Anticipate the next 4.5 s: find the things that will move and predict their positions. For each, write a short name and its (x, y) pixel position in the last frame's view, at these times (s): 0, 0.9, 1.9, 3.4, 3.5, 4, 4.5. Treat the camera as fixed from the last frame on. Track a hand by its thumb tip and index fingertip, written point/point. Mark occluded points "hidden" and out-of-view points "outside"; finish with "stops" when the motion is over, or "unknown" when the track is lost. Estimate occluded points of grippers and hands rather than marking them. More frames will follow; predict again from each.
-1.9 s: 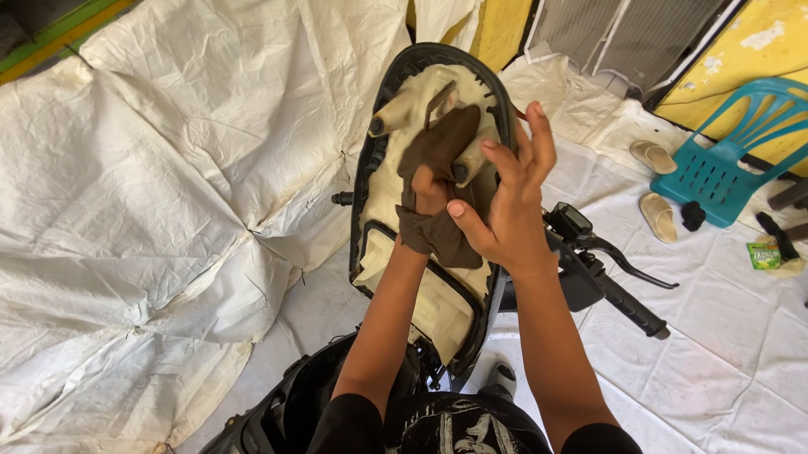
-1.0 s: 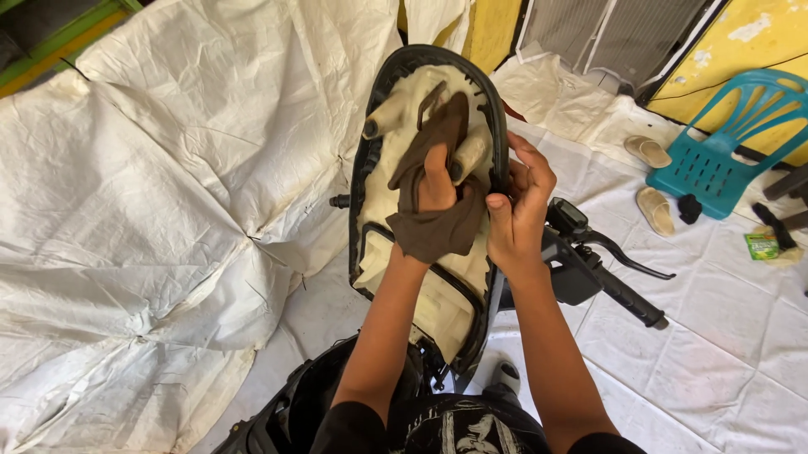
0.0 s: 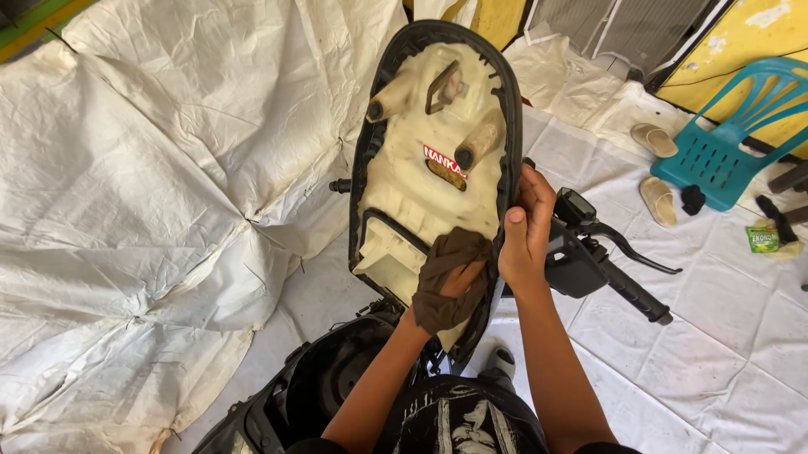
brown cloth: (452, 277) (468, 285) (443, 227) (404, 189) (393, 171) (392, 196) (365, 153)
left hand: (481, 276)/(488, 247) (496, 276)/(493, 241) (472, 231)/(457, 196) (416, 160)/(388, 126) (384, 127)/(375, 98) (380, 173)/(387, 135) (372, 117)/(372, 85)
right hand: (514, 208)/(526, 167) (506, 237)/(508, 183) (490, 254)/(505, 195) (479, 256)/(506, 200) stops

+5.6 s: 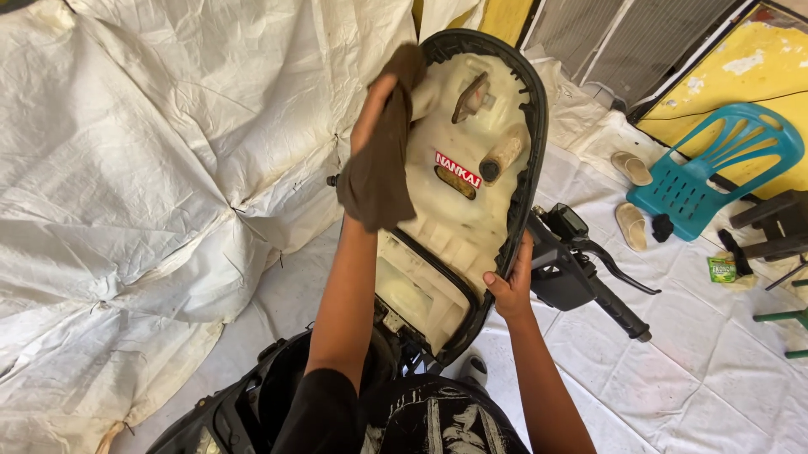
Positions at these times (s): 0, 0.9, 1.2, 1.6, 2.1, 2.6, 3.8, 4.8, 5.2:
brown cloth: (383, 151) (395, 172) (399, 193) (406, 204) (432, 183) (426, 207) (437, 178) (430, 193) (449, 140)
left hand: (398, 116)/(398, 85) (430, 152)/(426, 121) (424, 153)/(420, 126) (425, 196)/(415, 164) (464, 188)/(437, 160) (448, 209)/(431, 187) (470, 193)/(461, 170) (453, 185)/(442, 162) (479, 147)/(452, 101)

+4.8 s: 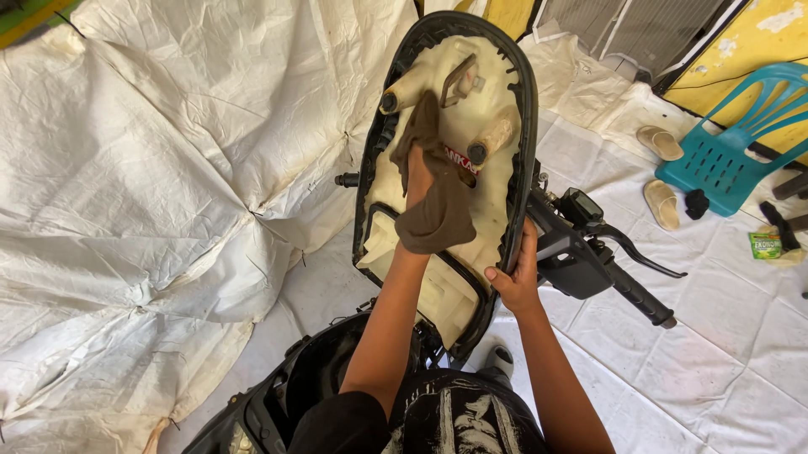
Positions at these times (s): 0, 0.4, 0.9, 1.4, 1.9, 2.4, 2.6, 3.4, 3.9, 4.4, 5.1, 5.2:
brown cloth: (433, 183) (441, 127) (455, 134) (470, 141) (480, 160) (452, 166) (455, 183) (473, 260) (483, 254) (474, 260) (462, 256) (461, 262)
left hand: (455, 173)/(443, 150) (473, 132)/(441, 86) (478, 115)/(444, 73) (517, 138)/(497, 100) (524, 170)/(508, 109) (465, 164)/(456, 126) (471, 199)/(463, 150) (505, 270)/(499, 229) (516, 262)/(507, 228) (504, 268)/(503, 247) (490, 254)/(474, 224) (486, 261)/(472, 230)
right hand: (488, 269)/(517, 212) (489, 268)/(516, 211) (491, 272)/(514, 214) (494, 272)/(516, 215) (492, 271)/(514, 215) (485, 270)/(508, 215) (487, 270)/(508, 216) (483, 254)/(509, 216) (480, 262)/(508, 220) (484, 275)/(504, 224) (491, 216)/(530, 150) (479, 214)/(527, 148)

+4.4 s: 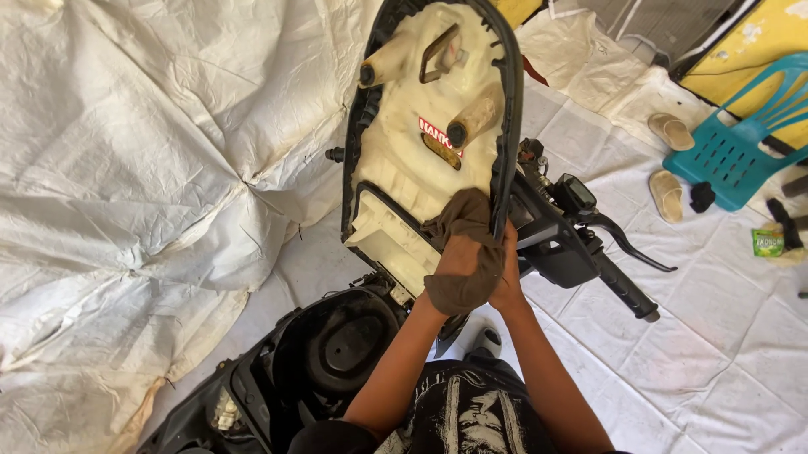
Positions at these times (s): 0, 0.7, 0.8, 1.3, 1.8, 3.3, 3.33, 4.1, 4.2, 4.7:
brown cloth: (465, 250) (452, 246) (452, 252) (421, 220) (405, 209) (392, 224) (394, 228) (382, 216) (385, 212) (388, 212)
left hand: (495, 259)/(496, 237) (481, 245)/(466, 213) (477, 251)/(464, 219) (447, 225)/(437, 205) (429, 202)/(413, 183) (421, 215)/(390, 190) (426, 221)/(396, 197) (407, 206)/(382, 179) (413, 201)/(386, 177) (414, 201)/(385, 176)
right hand: (474, 266)/(498, 214) (482, 206)/(527, 138) (470, 203)/(524, 135) (473, 213)/(511, 143) (476, 217)/(517, 146) (465, 216)/(511, 151) stops

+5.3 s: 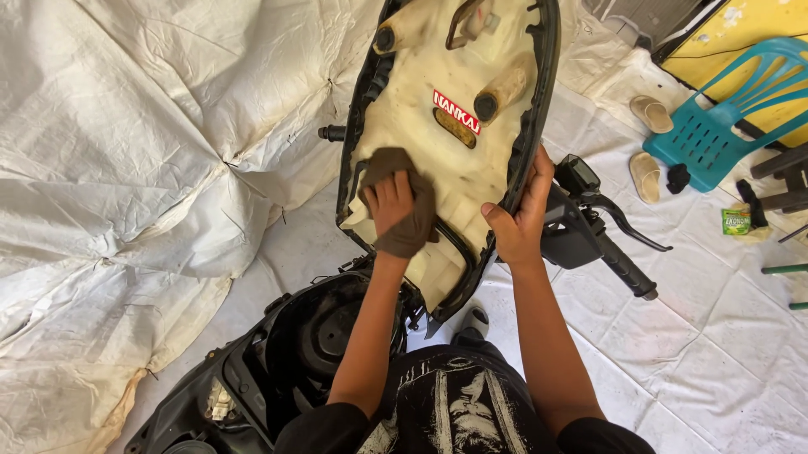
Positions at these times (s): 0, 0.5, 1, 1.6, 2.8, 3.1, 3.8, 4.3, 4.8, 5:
brown cloth: (400, 202) (403, 215) (414, 205) (393, 179) (429, 177) (433, 132) (430, 117) (447, 78) (444, 87) (449, 98)
scooter seat with cream underside: (443, 137) (443, 137) (444, 139) (437, 138) (436, 143) (437, 145) (439, 141) (439, 145) (434, 150) (434, 155)
left hand: (425, 193)/(401, 167) (430, 208)/(407, 177) (444, 194)/(411, 162) (421, 168)/(394, 143) (468, 171)/(432, 133) (478, 121)/(442, 81) (468, 115)/(430, 43) (485, 51)/outside (489, 46)/outside (518, 81)/outside
right hand: (487, 208)/(530, 141) (485, 206)/(532, 143) (485, 210)/(531, 146) (478, 209)/(528, 145) (477, 212)/(525, 147) (480, 215)/(525, 148) (481, 218)/(525, 150) (482, 220)/(525, 151) (481, 221)/(520, 154) (481, 223)/(520, 156)

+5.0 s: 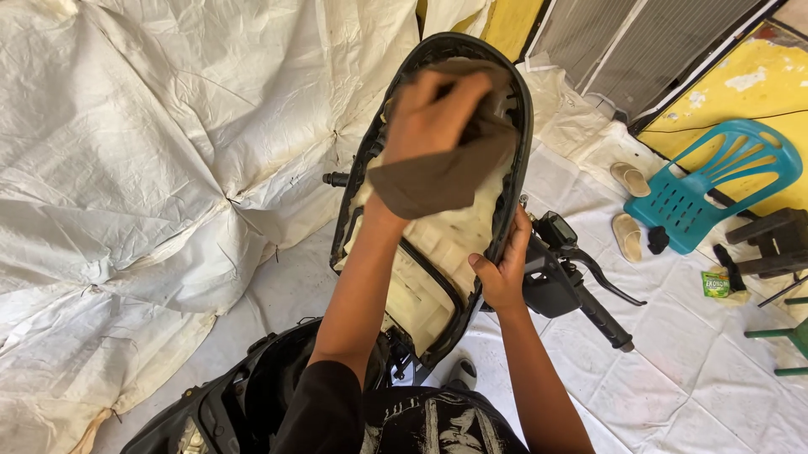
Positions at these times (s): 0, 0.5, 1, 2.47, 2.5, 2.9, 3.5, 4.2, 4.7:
brown cloth: (451, 145) (457, 151) (486, 171) (471, 176) (472, 179) (475, 178) (486, 175) (461, 233) (436, 177)
left hand: (506, 135)/(485, 76) (505, 145)/(478, 72) (535, 197)/(527, 119) (493, 194)/(454, 135) (496, 199)/(453, 139) (498, 183)/(463, 131) (508, 172)/(491, 137) (486, 215)/(481, 204) (469, 170)/(461, 147)

